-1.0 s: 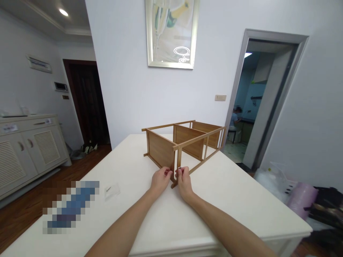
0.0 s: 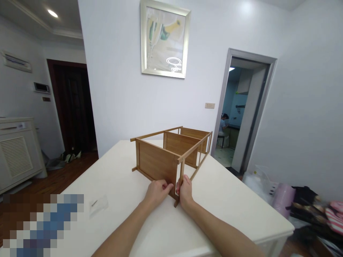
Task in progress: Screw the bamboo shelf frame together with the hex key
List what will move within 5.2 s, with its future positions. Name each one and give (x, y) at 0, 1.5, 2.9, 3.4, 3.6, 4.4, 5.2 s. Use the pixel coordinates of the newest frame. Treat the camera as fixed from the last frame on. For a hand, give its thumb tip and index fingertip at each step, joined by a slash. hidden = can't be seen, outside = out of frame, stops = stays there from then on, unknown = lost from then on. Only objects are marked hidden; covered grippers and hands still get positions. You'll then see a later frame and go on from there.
bamboo shelf frame: (177, 151) (176, 155) (165, 152) (164, 159) (164, 158) (164, 157) (169, 158)
small metal hex key: hidden hidden hidden hidden hidden (199, 188) (212, 186)
left hand: (168, 181)/(165, 185) (159, 176)/(153, 182) unknown

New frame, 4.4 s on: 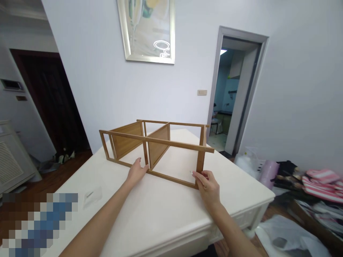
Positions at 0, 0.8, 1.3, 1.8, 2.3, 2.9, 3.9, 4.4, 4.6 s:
bamboo shelf frame: (157, 148) (162, 148) (166, 146) (177, 150) (177, 148) (179, 150) (167, 152) (169, 152) (174, 150)
small metal hex key: (192, 173) (204, 169) (207, 164) (217, 161) (181, 169) (183, 164) (139, 162) (139, 180) (160, 181)
left hand: (146, 165)/(142, 160) (156, 168)/(154, 170) (162, 173)/(163, 164) (179, 184)/(180, 171) (154, 182)/(156, 183) (158, 189)/(161, 190) (121, 160)/(115, 153) (110, 162)/(116, 169) (112, 164)/(119, 171)
right hand: (196, 176)/(193, 172) (208, 173)/(205, 171) (210, 165)/(209, 164) (219, 161)/(219, 161) (182, 171)/(180, 168) (186, 167)/(183, 164) (144, 167)/(136, 163) (145, 180)/(139, 180) (162, 183)/(158, 182)

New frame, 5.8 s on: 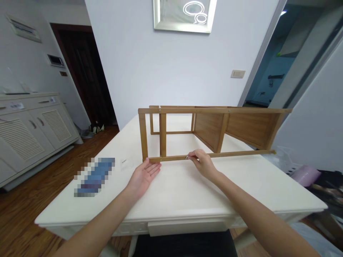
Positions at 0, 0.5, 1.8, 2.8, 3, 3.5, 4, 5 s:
small metal hex key: (188, 157) (188, 161) (166, 172) (164, 171) stops
left hand: (149, 159)/(152, 160) (149, 167)/(151, 163) (147, 169)/(153, 164) stops
right hand: (190, 156)/(189, 158) (190, 160)/(189, 162) (169, 173)/(168, 171) (167, 176)/(163, 172) (166, 176)/(163, 173) (165, 179)/(160, 176) stops

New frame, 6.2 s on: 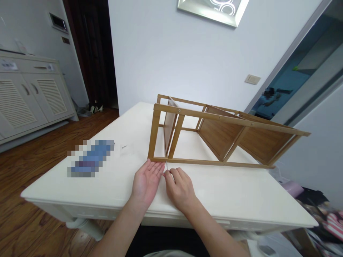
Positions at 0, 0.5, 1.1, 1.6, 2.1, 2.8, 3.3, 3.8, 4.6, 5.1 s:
small metal hex key: (167, 167) (167, 167) (166, 166) (166, 165) (172, 173) (174, 163) (170, 160) stops
right hand: (169, 175)/(165, 175) (167, 174)/(167, 179) (166, 171)/(166, 176) (167, 172)/(166, 170) (177, 168)/(172, 168) (178, 165)/(175, 159) (175, 164)/(167, 161) (176, 165)/(167, 160) (169, 166)/(163, 163) (170, 165)/(164, 161)

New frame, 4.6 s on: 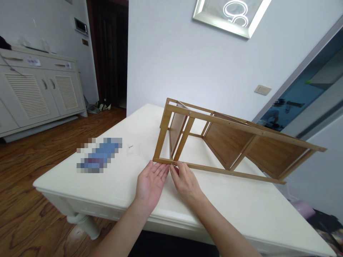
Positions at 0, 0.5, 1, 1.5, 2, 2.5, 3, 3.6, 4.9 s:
small metal hex key: (174, 166) (174, 166) (173, 165) (175, 167) (174, 167) (173, 167) (172, 167) (172, 167) (229, 172)
left hand: (153, 160)/(160, 158) (153, 161)/(160, 158) (155, 160)/(161, 158) (154, 161)/(162, 159) (155, 161)/(162, 159) (155, 161)/(161, 159) (154, 161)/(161, 159) (154, 161)/(160, 159) (146, 159)/(149, 158)
right hand: (175, 171)/(169, 167) (176, 170)/(170, 165) (176, 165)/(173, 165) (179, 169)/(177, 164) (178, 169)/(178, 170) (175, 170)/(176, 176) (173, 170)/(173, 172) (174, 170)/(173, 173) (229, 172)/(228, 171)

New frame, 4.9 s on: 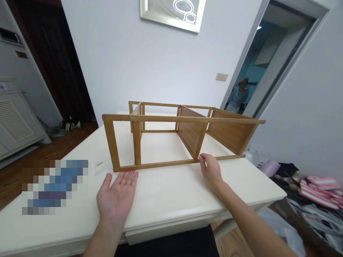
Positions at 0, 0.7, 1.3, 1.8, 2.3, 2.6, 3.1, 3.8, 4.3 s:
bamboo shelf frame: (189, 133) (181, 135) (183, 136) (182, 137) (181, 135) (182, 132) stops
small metal hex key: (200, 157) (190, 163) (190, 163) (188, 165) (194, 161) (192, 157) (191, 159) (199, 155) (192, 161)
left hand: (114, 172)/(121, 169) (104, 168)/(112, 167) (120, 169)/(118, 167) (175, 168)/(175, 163) (177, 164)/(176, 166) (178, 160)/(176, 162) (183, 167)/(183, 169) (176, 157)/(180, 160) (175, 156)/(181, 160)
right hand: (200, 157)/(199, 156) (192, 162)/(191, 164) (194, 164)/(191, 165) (190, 164)/(189, 166) (195, 160)/(194, 162) (195, 161)/(192, 161) (195, 160)/(191, 161) (202, 156)/(199, 153) (196, 162)/(195, 160)

